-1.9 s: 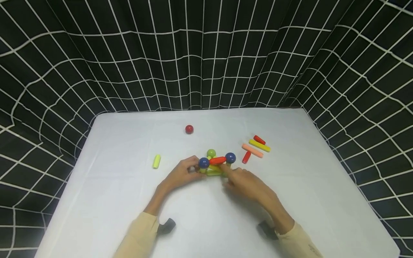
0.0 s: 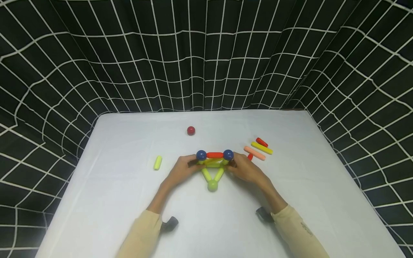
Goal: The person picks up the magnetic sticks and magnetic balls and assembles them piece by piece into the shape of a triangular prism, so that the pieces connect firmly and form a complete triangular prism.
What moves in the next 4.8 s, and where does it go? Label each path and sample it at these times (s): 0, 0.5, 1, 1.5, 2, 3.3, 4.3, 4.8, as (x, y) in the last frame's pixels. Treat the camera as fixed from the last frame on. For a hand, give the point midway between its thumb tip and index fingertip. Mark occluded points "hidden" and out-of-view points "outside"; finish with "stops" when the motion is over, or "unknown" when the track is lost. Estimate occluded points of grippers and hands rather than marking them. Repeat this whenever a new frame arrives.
short red magnetic stick: (250, 157) (247, 161) (241, 168) (214, 180) (214, 181) hidden hidden (216, 184)
red magnetic ball: (191, 130) (191, 130) (191, 130) (191, 130) (191, 130) (214, 174) (216, 174) (219, 177)
left hand: (209, 164) (211, 164) (210, 164) (209, 164) (210, 165) (220, 176) (223, 176) (216, 173)
right hand: (228, 164) (248, 156) (242, 170) (216, 184) (232, 170) (228, 165) stops

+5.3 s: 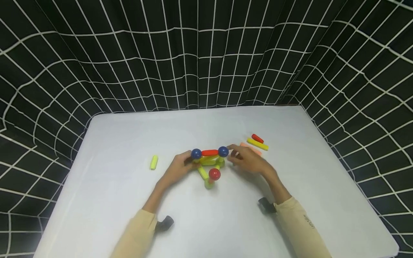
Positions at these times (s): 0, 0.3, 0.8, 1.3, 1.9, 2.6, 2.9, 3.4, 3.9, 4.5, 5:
magnetic stick and ball structure: (210, 165) (209, 164) (209, 163) (208, 164) (209, 163) (209, 160) (208, 159) (210, 159) (208, 158) (207, 153) (207, 153)
short red magnetic stick: (212, 181) (209, 180) (209, 180) hidden hidden hidden hidden hidden hidden (218, 163) hidden
red magnetic ball: (214, 174) (212, 173) (212, 173) (211, 175) (209, 173) (213, 170) (215, 168) (216, 168) (216, 166) (222, 155) (223, 154)
short red magnetic stick: (257, 138) (256, 138) (239, 141) (218, 166) (216, 162) (217, 158) (217, 156) (217, 155) (217, 154) (213, 145) (214, 144)
short lime magnetic stick: (154, 162) (154, 162) (154, 162) (154, 162) (154, 162) (154, 160) (183, 163) (205, 161) (204, 159) (209, 156) (210, 155)
long peach magnetic stick: (253, 149) (253, 149) (253, 149) (253, 149) (253, 149) (253, 149) (253, 149) (253, 149) (253, 149) (246, 150) (212, 169)
left hand: (204, 161) (205, 160) (204, 159) (204, 159) (205, 160) (161, 158) (187, 163) (207, 160) (201, 157) (200, 165) (202, 165)

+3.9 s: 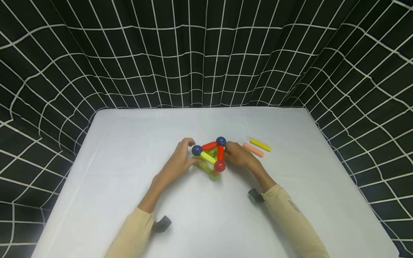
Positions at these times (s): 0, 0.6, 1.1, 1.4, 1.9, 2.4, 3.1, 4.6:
magnetic stick and ball structure: (211, 157) (210, 152) (210, 151) (210, 151) (209, 151) (208, 148) (212, 140) (212, 139)
short red magnetic stick: hidden (222, 162) hidden hidden hidden hidden (201, 148) (201, 149)
red magnetic ball: (219, 166) (225, 154) (227, 153) (226, 153) (224, 154) (219, 154) (200, 141) (201, 142)
short red magnetic stick: (221, 153) (217, 144) (218, 144) (217, 144) (216, 144) (217, 142) (213, 140) (213, 141)
short lime magnetic stick: (208, 158) (212, 155) (213, 154) (213, 154) (211, 154) (207, 149) (206, 131) (206, 132)
long peach magnetic stick: (253, 150) (250, 150) (217, 167) (211, 165) (207, 162) (207, 156) hidden hidden
long yellow magnetic stick: (261, 145) (261, 145) (261, 145) (261, 145) (261, 145) (261, 145) hidden (211, 148)
right hand: (222, 152) (261, 156) (226, 175) (218, 172) (220, 168) (226, 172) unknown

